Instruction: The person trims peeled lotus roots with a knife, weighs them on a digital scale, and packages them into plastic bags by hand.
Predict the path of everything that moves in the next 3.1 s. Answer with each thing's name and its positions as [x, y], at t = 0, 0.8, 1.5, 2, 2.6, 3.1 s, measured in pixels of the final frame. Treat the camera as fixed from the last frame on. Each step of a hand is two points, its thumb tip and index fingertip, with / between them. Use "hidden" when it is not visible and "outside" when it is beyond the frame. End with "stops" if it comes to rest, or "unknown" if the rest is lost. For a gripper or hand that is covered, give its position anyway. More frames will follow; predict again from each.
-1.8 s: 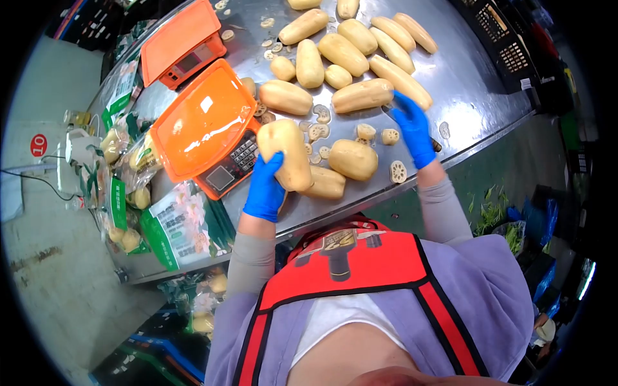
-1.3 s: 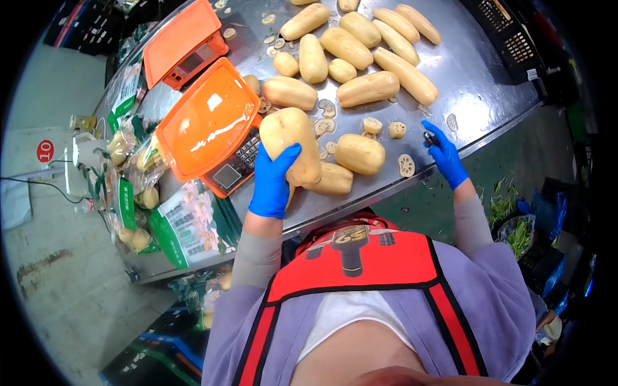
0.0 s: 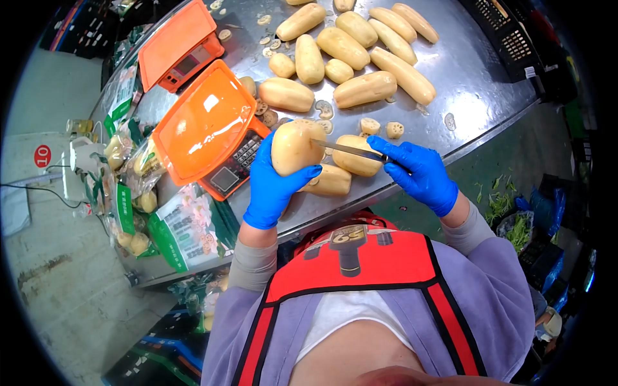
knife with dark wooden handle: [362, 152] [362, 159] [417, 135] [425, 113] hidden hidden
large thick lotus root: [297, 148] [299, 149] [202, 119] [197, 122] stops
left hand: [319, 169]/[291, 130] [319, 171]/[295, 132] [197, 104]/[186, 102] [184, 137]/[160, 131] [217, 223]/[196, 223] [218, 222]/[196, 223]
right hand: [389, 168]/[374, 144] [385, 173]/[372, 149] [428, 145]/[428, 127] [365, 114]/[360, 92] [245, 93]/[240, 82] [273, 83]/[257, 69]

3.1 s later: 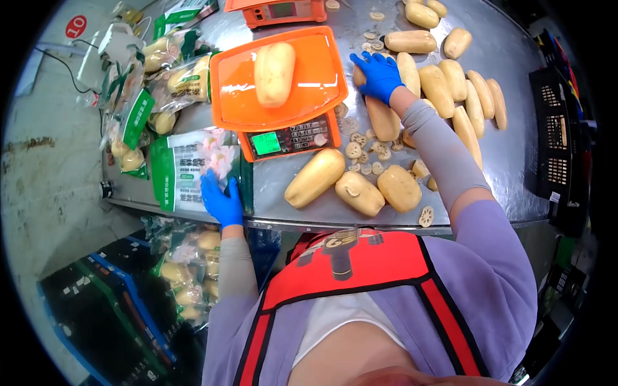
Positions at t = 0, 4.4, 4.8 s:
small round lotus root: hidden [378, 22] [339, 54]
right hand: [361, 80]/[353, 58] [367, 15]/[358, 7] [337, 81]/[335, 72]

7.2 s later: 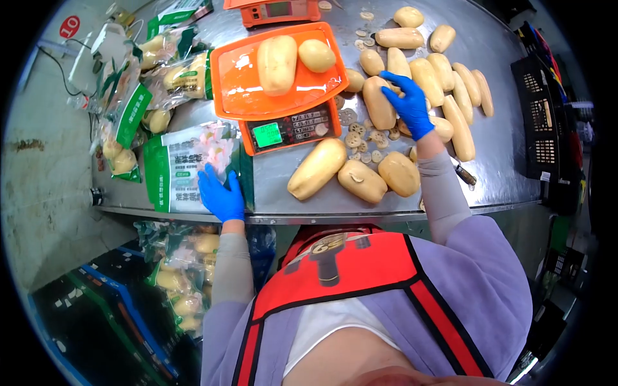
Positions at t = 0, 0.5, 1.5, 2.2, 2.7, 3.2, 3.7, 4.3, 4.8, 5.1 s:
medium cylindrical lotus root: [362, 181] [362, 181] [362, 181] [362, 181] [362, 181] [358, 179] [357, 161] [327, 151] [228, 67] [241, 63]
small round lotus root: [317, 55] [317, 55] [367, 60] [365, 67] stops
left hand: [232, 173]/[207, 164] [232, 174]/[208, 164] [233, 173]/[208, 164] [232, 174]/[209, 165] [249, 170]/[231, 152] [290, 175]/[283, 157] [334, 174]/[333, 151] [297, 135]/[340, 132] [252, 72]/[204, 54] [255, 55]/[219, 47]
right hand: [383, 91]/[384, 74] [348, 77]/[350, 57] [359, 68]/[364, 46] [361, 180]/[361, 175] [484, 186]/[485, 177] [364, 208]/[366, 168] [362, 182]/[374, 136] [376, 159]/[367, 147] [390, 155]/[383, 142] [394, 161]/[386, 150]

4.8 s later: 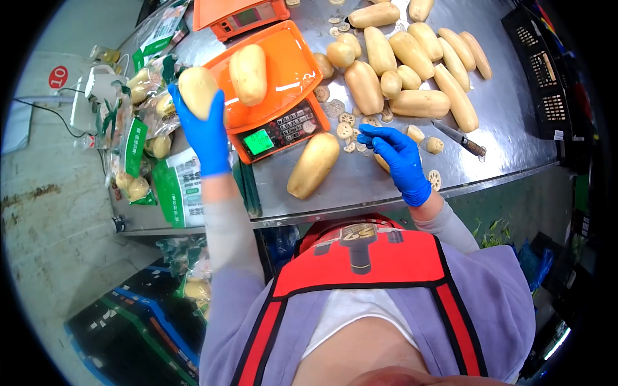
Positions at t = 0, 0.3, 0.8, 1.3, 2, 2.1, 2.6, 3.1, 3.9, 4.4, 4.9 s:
large thick lotus root: [249, 74] [249, 74] [249, 74] [249, 74] [249, 74] [249, 74] [249, 74] [249, 74] [254, 72] [358, 89] [423, 145]
medium cylindrical lotus root: [199, 92] [218, 81] [221, 85] [221, 85] [221, 85] [221, 85] [221, 85] [221, 85] [222, 83] [317, 100] [398, 158]
short plump lotus root: [388, 157] [388, 157] [388, 157] [388, 157] [362, 181] [359, 175] [353, 174] stops
left hand: [220, 92]/[175, 86] [227, 71]/[195, 71] [187, 89]/[190, 86] [204, 139]/[200, 127] [314, 195]/[289, 157] [314, 193]/[288, 156] [313, 194]/[286, 160] [312, 193]/[284, 161] [234, 79]/[200, 74] [332, 120]/[290, 85] [401, 175]/[382, 128]
right hand: [374, 143]/[365, 130] [382, 147]/[372, 137] [403, 140]/[394, 130] [429, 145]/[426, 132] [364, 202]/[367, 162] [359, 194]/[362, 158] [426, 108]/[437, 87] [395, 94]/[401, 70] [261, 80]/[280, 37] [372, 108]/[373, 70] [428, 164]/[434, 131]

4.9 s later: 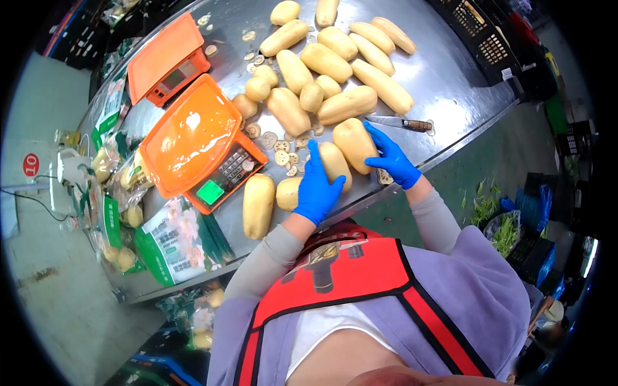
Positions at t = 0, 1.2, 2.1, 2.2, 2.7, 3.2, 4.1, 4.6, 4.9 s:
large thick lotus root: [355, 145] [341, 145] stops
small oval lotus root: [311, 97] [313, 98] [261, 78] [234, 103] [185, 138] [177, 143] stops
small egg-shaped lotus root: [327, 87] hidden hidden hidden [303, 94] [207, 118] [199, 119] stops
elongated lotus root: [326, 12] [326, 12] [326, 12] [326, 12] [326, 12] [326, 12] [337, 7] [333, 7] [337, 2]
left hand: [344, 181]/[311, 144] [281, 186]/[258, 162] [242, 191]/[213, 173] [231, 186]/[198, 169] [195, 143]/[173, 128] [183, 154]/[153, 149] [213, 248]/[198, 244] [221, 259]/[206, 254] [227, 252]/[211, 246]
right hand: [366, 161]/[365, 127] [317, 106]/[317, 83] [260, 97]/[259, 70] [233, 117]/[229, 87] [305, 102]/[302, 75] [213, 138]/[211, 103] [320, 22]/[338, 10] [328, 17]/[334, 24] [345, 6]/[344, 12]

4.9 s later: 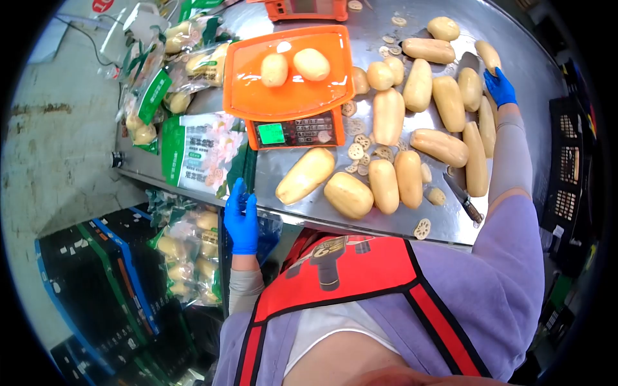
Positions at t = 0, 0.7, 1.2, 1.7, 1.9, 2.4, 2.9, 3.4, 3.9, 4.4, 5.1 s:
knife with dark wooden handle: [463, 197] [463, 197] [460, 193] [463, 222] [445, 219] [437, 214] [470, 223] [440, 199] [446, 200] [452, 202] hidden
elongated lotus root: [489, 57] [440, 212] [433, 217] [445, 220] [451, 225] [455, 226] [457, 240] [450, 225] [468, 211] [498, 185] [497, 174]
left hand: [251, 198]/[240, 183] [413, 212]/[441, 177] [424, 202]/[432, 187] [419, 229]/[444, 182] [427, 230]/[452, 185] [429, 226]/[455, 186] [429, 240]/[459, 199] [426, 217]/[463, 195] [410, 147]/[429, 126] [359, 149]/[357, 138] [272, 169]/[266, 156]
right hand: [494, 68]/[488, 69] [455, 220]/[438, 215] [457, 218]/[464, 212] [445, 252]/[447, 241] [437, 257]/[451, 247] [439, 254]/[444, 253] [462, 248]/[462, 249] [440, 222]/[451, 216] [471, 233]/[467, 213] [501, 200]/[493, 190] [412, 108]/[422, 86]

